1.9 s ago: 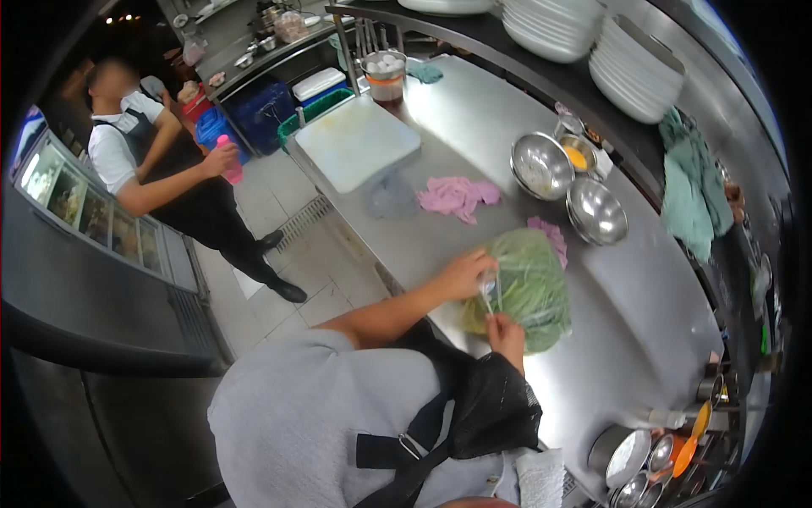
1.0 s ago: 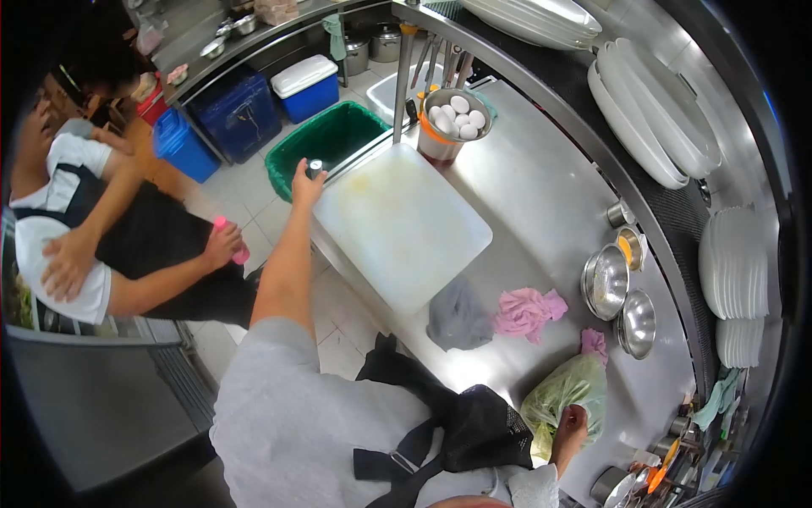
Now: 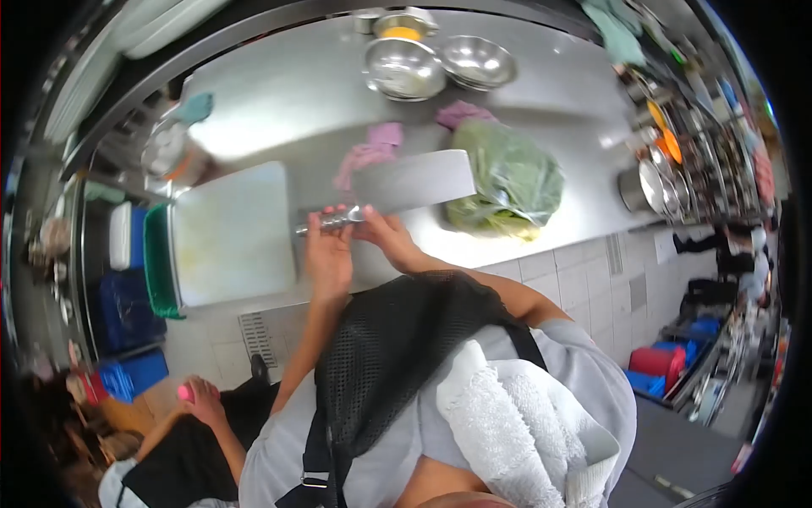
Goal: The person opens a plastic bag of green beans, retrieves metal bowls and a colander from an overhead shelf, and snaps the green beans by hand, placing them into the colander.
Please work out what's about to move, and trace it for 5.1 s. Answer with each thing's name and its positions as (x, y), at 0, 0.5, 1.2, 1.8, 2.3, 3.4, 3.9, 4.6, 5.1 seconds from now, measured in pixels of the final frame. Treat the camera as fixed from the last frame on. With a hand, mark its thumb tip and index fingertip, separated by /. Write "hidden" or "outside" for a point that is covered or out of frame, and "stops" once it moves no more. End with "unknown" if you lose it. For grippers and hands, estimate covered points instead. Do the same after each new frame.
plastic bag of green beans: (507, 180) (526, 179) (524, 182) (505, 186) (505, 186) (505, 186) (505, 186) (519, 182) (498, 174)
steel cleaver: (400, 187) (587, 196) (520, 231) (446, 151) (209, 262) hidden hidden hidden hidden
left hand: (311, 215)/(323, 211) (507, 217)/(508, 197) (505, 196)/(502, 201) (437, 256)/(434, 224) (240, 304)/(231, 305) (168, 260)/(159, 261) (285, 213)/(274, 204) (497, 186)/(488, 152) (443, 165)/(441, 159)
right hand: (368, 209)/(358, 211) (572, 223)/(558, 240) (529, 262)/(529, 268) (440, 192)/(431, 206) (298, 266)/(290, 255) (275, 310)/(251, 309) (478, 319)/(478, 301) (590, 161)/(585, 158) (568, 139)/(564, 140)

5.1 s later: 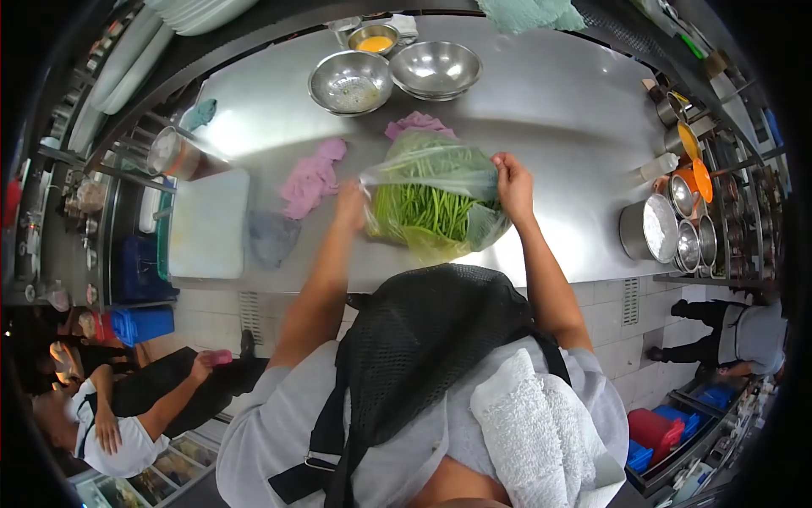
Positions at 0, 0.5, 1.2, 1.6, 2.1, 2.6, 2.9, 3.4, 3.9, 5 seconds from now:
plastic bag of green beans: (435, 196) (437, 197) (442, 196) (446, 192) (457, 187) (457, 186) (449, 187) (453, 198) (462, 208) (465, 189)
left hand: (364, 183)/(367, 176) (365, 229)/(360, 208) (419, 162)/(427, 156) (407, 135)/(410, 140) (454, 160)/(459, 148) (457, 156)/(455, 156) (452, 143)/(452, 149) (449, 156)/(446, 167) (462, 163)/(459, 175) (467, 189)/(473, 177)
right hand: (499, 156)/(498, 157) (484, 205)/(488, 200) (465, 167)/(466, 166) (446, 178)/(462, 193) (500, 163)/(509, 185) (461, 165)/(466, 148) (463, 158)/(464, 153) (457, 154)/(462, 156) (475, 127)/(479, 133) (520, 180)/(523, 172)

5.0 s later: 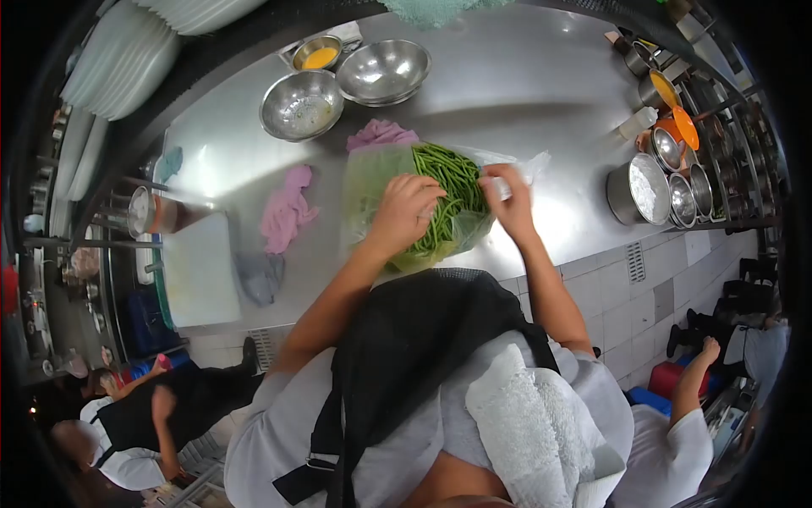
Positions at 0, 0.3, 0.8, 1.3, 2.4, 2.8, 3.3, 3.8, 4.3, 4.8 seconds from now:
gray cloth: (260, 277) (260, 277) (260, 277) (260, 277) (259, 261) (273, 230) (247, 229) stops
pink cloth: (288, 211) (288, 211) (288, 211) (288, 211) (288, 211) (293, 186) (263, 175) stops
green bean: hidden hidden hidden hidden hidden hidden (429, 206) (422, 208) (403, 255) (390, 262)
left hand: (429, 201)/(433, 188) (348, 187)/(355, 174) (333, 188)/(325, 169) (356, 211)/(345, 200) (269, 266)/(245, 271) (313, 200)/(294, 188) (277, 180)/(263, 171) (413, 220)/(419, 196) (398, 266)/(395, 264) (390, 271)/(387, 270)
right hand: (484, 179)/(487, 169) (450, 271)/(452, 267) (453, 264)/(452, 260) (442, 206)/(443, 191) (471, 194)/(471, 189) (441, 213)/(442, 207) (430, 207)/(438, 203) (418, 218)/(424, 211) (410, 263)/(415, 260) (402, 248)/(405, 252)

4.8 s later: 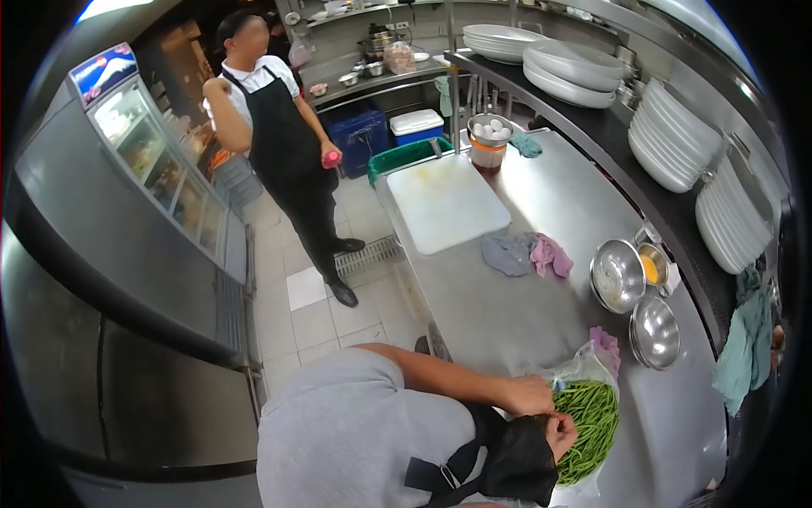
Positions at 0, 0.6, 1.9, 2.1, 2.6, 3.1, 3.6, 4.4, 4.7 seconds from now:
green bean: (548, 409) (546, 401) hidden hidden (588, 404) (557, 426) (566, 403) (537, 420) (552, 421)
left hand: (540, 411)/(536, 407) (580, 364)/(576, 380) (572, 419)/(572, 415) (563, 424)/(568, 417) (592, 402)/(590, 404) (559, 425)/(556, 421) (590, 369)/(590, 378) (534, 421)/(530, 415) (564, 410)/(554, 413)
right hand: (554, 413)/(551, 416) (555, 398)/(546, 392) (587, 440)/(586, 435) (591, 457)/(590, 451) (588, 436)/(584, 428) (554, 429)/(554, 428) (567, 425)/(560, 416) (533, 431)/(533, 426) (574, 428)/(567, 425)

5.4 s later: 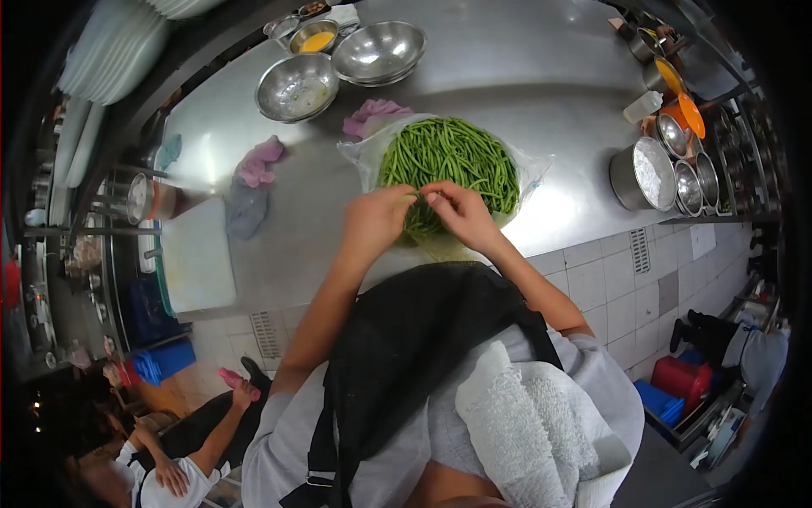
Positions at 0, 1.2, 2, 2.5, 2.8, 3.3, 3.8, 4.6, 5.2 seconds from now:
green bean: (417, 194) (346, 217) (393, 182) hidden hidden hidden hidden hidden hidden
green bean: hidden hidden hidden (397, 228) (379, 248) (381, 263) (356, 300) (226, 380) (182, 397)
left hand: (408, 192)/(404, 184) (354, 200)/(362, 204) (407, 178)/(396, 184) (381, 256)/(381, 244) (349, 261)/(347, 251) (372, 271)/(371, 266) (349, 315)/(350, 302) (213, 379)/(223, 373) (175, 395)/(181, 392)
right hand: (436, 198)/(431, 199) (400, 233)/(395, 240) (452, 186)/(444, 196) (409, 198)/(409, 211) (402, 236)/(407, 239) (387, 258)/(383, 255) (367, 289)/(363, 294) (244, 382)/(249, 386) (165, 344)/(168, 348)

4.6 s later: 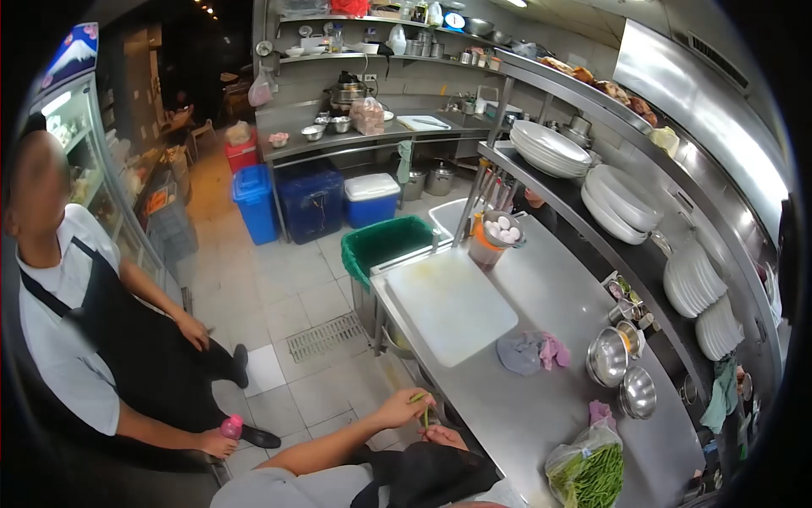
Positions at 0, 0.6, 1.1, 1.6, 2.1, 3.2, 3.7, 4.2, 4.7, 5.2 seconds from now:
green bean: (422, 406) (337, 318) (271, 245) (274, 181) (335, 152) (421, 115) (460, 123) (473, 119) (481, 111) (473, 106)
white plastic bin: (452, 216) (452, 216) (452, 216) (452, 216) (452, 216) (468, 209) (477, 213) hidden hidden hidden
left hand: (431, 397)/(433, 402) (336, 306)/(341, 315) (262, 227)/(264, 230) (276, 168)/(280, 168) (340, 152)/(341, 153) (426, 116)/(424, 118) (465, 125)/(463, 126) (477, 120)/(476, 121) (481, 108)/(482, 108) (472, 103)/(473, 103)
right hand: (430, 428)/(420, 431) (400, 295)/(401, 301) (388, 165)/(383, 167) (307, 173)/(305, 181) (342, 150)/(335, 150) (436, 191)/(434, 195) (461, 183)/(458, 186) (506, 143)/(504, 146) (506, 144)/(506, 146) (513, 116)/(511, 118)

